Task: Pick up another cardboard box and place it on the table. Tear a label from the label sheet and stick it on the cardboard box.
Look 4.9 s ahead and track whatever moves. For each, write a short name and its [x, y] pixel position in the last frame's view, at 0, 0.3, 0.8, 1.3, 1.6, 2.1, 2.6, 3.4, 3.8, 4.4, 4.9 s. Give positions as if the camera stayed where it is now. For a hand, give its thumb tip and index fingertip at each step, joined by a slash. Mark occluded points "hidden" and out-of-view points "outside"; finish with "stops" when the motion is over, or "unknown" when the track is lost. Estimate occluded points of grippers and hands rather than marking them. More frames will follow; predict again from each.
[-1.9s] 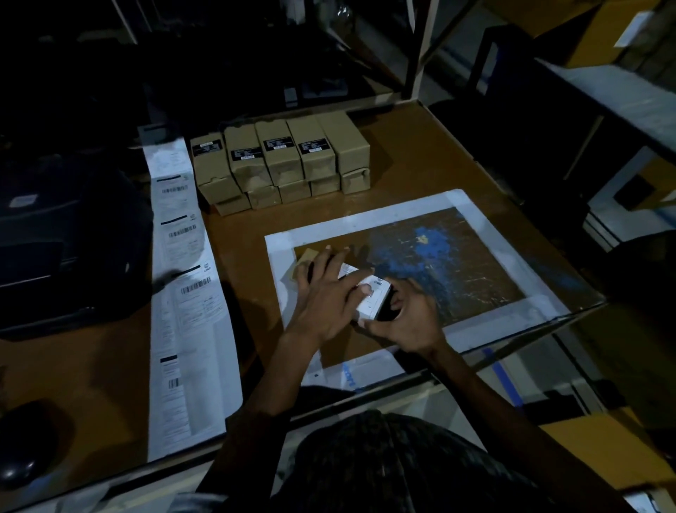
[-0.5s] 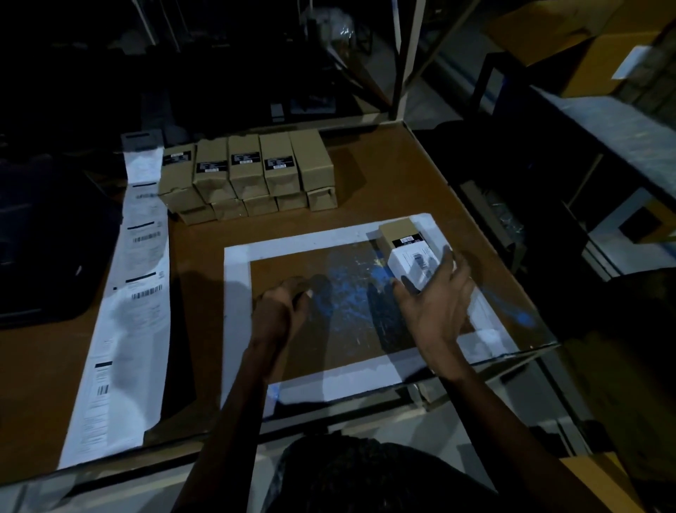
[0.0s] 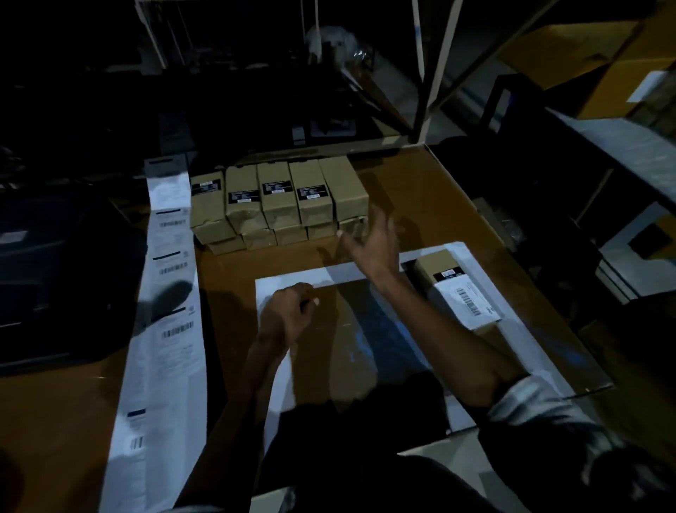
cardboard box with black sticker: [344, 186] [343, 183] [357, 197] [348, 311] [343, 353] [347, 345] [341, 352] stops
white barcode shipping label: [176, 347] [176, 347] [176, 347] [176, 347] [176, 347] [176, 347] [176, 347] [180, 352] [177, 345] [169, 342] [164, 339]
long white label sheet: [174, 368] [174, 368] [174, 368] [174, 368] [174, 368] [174, 368] [174, 368] [179, 364] [173, 356] [167, 357] [163, 358]
left hand: [314, 297]/[314, 292] [307, 296]/[313, 289] [306, 293]/[312, 288] [299, 292]/[311, 282] [301, 347]/[316, 344] [300, 340]/[297, 381] [285, 368]/[276, 356] [181, 393]/[172, 380] [178, 386]/[182, 372] [184, 394]/[184, 382] [179, 385]/[177, 381]
right hand: [340, 233]/[371, 206] [332, 207]/[353, 190] [357, 215]/[375, 208] [383, 338]/[392, 320] [393, 352]/[391, 353] [393, 335]/[385, 340] [377, 350]/[386, 336] [187, 387]/[211, 371] [185, 397]/[188, 386] [186, 408]/[184, 385] [185, 400]/[183, 377]

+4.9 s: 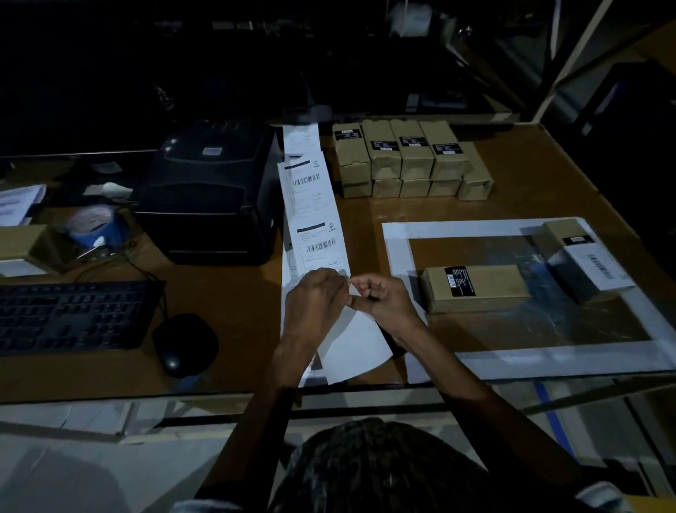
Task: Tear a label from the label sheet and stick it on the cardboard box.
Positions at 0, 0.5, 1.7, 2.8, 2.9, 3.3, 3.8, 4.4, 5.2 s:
white barcode shipping label: [321, 253] [330, 247] [318, 240] [298, 172] [309, 179] [357, 219] [416, 257] [510, 295] [481, 281]
long white label sheet: [325, 265] [338, 270] [330, 271] [329, 253] [329, 251] [323, 258] stops
left hand: [343, 287]/[341, 284] [323, 261]/[323, 263] [305, 221]/[303, 227] [257, 165]/[256, 165] [275, 175]/[275, 176] [362, 246]/[363, 246] [417, 229]/[404, 210] [516, 250]/[515, 249] [487, 238]/[478, 244]
right hand: [346, 300]/[346, 281] [360, 297]/[361, 290] [334, 318]/[325, 295] [318, 292]/[329, 261] [329, 261]/[335, 250] [377, 231]/[362, 240] [432, 274]/[428, 268] [517, 318]/[513, 315] [496, 296]/[495, 310]

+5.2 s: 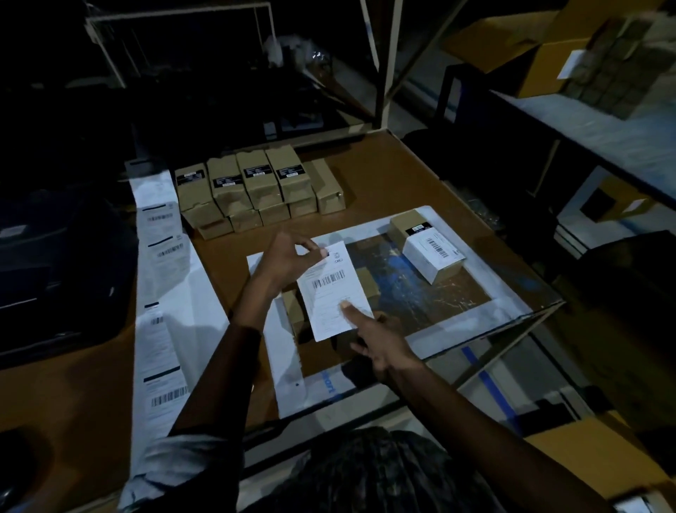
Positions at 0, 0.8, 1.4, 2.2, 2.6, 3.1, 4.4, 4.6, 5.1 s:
white barcode shipping label: [333, 292] [350, 294] [351, 295] [351, 296] [352, 296] [352, 296] [351, 299] [343, 280] [342, 281]
left hand: [326, 250]/[321, 257] [341, 261]/[332, 266] [343, 263]/[336, 265] [345, 265]/[337, 266] [345, 266]/[338, 266] [346, 268]/[339, 267] [320, 277]/[311, 281] [319, 277]/[296, 256] [315, 276]/[291, 251]
right hand: [342, 304]/[347, 317] [359, 306]/[362, 314] [357, 308]/[361, 316] [362, 307]/[363, 313] [363, 307]/[364, 312] [365, 308]/[367, 313] [367, 294]/[403, 268] [327, 300]/[340, 272] [325, 302]/[337, 270]

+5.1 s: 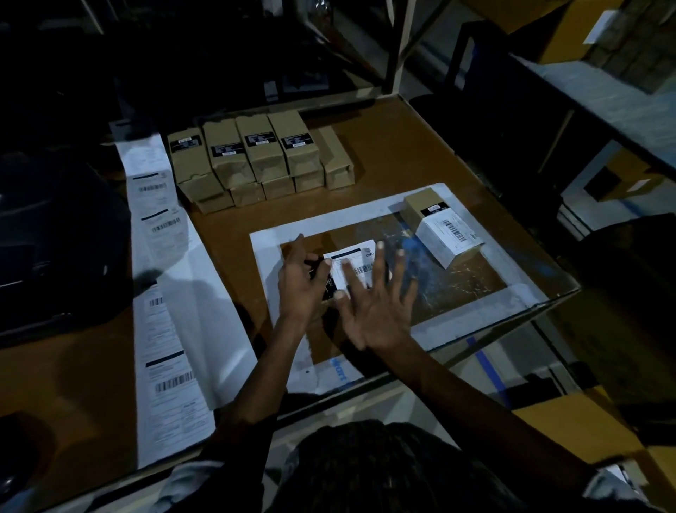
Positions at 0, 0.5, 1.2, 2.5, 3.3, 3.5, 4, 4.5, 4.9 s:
cardboard box with black sticker: [336, 280] [336, 280] [333, 283] [350, 277] [345, 283] [343, 284] [346, 287] stops
white barcode shipping label: [355, 265] [355, 267] [356, 281] [363, 289] [365, 290] stops
left hand: [326, 259]/[300, 231] [322, 260]/[302, 232] [322, 259]/[303, 232] [343, 259]/[342, 256] [331, 261]/[326, 265] [331, 260]/[328, 264] stops
right hand: [337, 288]/[350, 254] [330, 290]/[338, 257] [355, 285]/[370, 253] [363, 258]/[353, 251] [347, 262]/[339, 262] [355, 252]/[354, 256] [353, 258]/[359, 253] [344, 261]/[347, 257] [360, 256]/[365, 255]

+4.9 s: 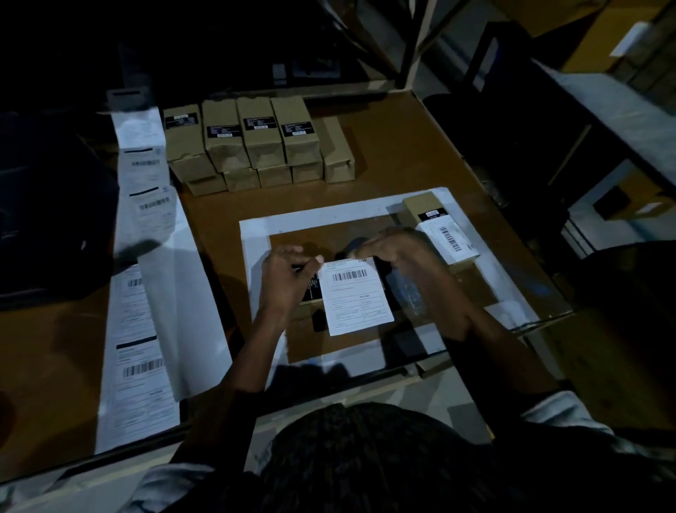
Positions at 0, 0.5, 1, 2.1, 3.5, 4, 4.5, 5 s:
cardboard box with black sticker: [334, 286] [334, 286] [334, 281] [331, 271] [325, 234] [325, 231] [321, 230] [322, 240]
white barcode shipping label: [354, 295] [353, 294] [353, 289] [346, 281] hidden [334, 209] [327, 216] [327, 223]
left hand: [320, 256]/[316, 256] [318, 257]/[316, 255] [315, 254]/[313, 253] [331, 279]/[328, 271] [332, 261]/[328, 212] [327, 249]/[323, 197] [329, 253]/[322, 211] [332, 242]/[328, 209]
right hand: [349, 256]/[355, 255] [362, 255]/[364, 255] [385, 262]/[381, 259] [363, 280]/[358, 266] [362, 244]/[356, 217] [347, 248]/[341, 206] [344, 248]/[325, 209] [351, 241]/[335, 212]

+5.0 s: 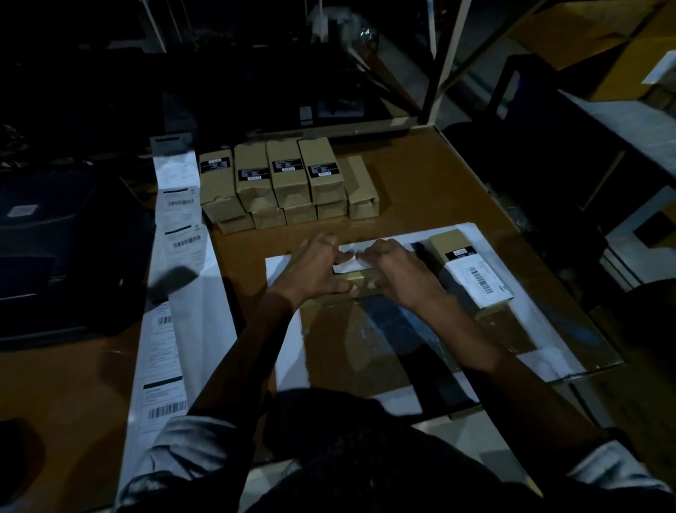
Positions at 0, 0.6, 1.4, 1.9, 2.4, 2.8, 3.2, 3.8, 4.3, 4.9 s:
left hand: [357, 282]/[353, 248] [345, 291]/[340, 280] [324, 256]/[327, 244] [325, 262]/[324, 245] [336, 255]/[331, 249] [356, 274]/[344, 254] [355, 274]/[341, 255] [354, 277]/[341, 256] [341, 286]/[341, 253] [341, 291]/[342, 255]
right hand: [376, 281]/[360, 251] [390, 288]/[375, 270] [345, 274]/[356, 245] [367, 266]/[374, 241] [378, 269]/[384, 245] [375, 273]/[381, 260] [377, 275]/[380, 256] [364, 281]/[379, 257] [378, 279]/[382, 256] [400, 278]/[387, 259]

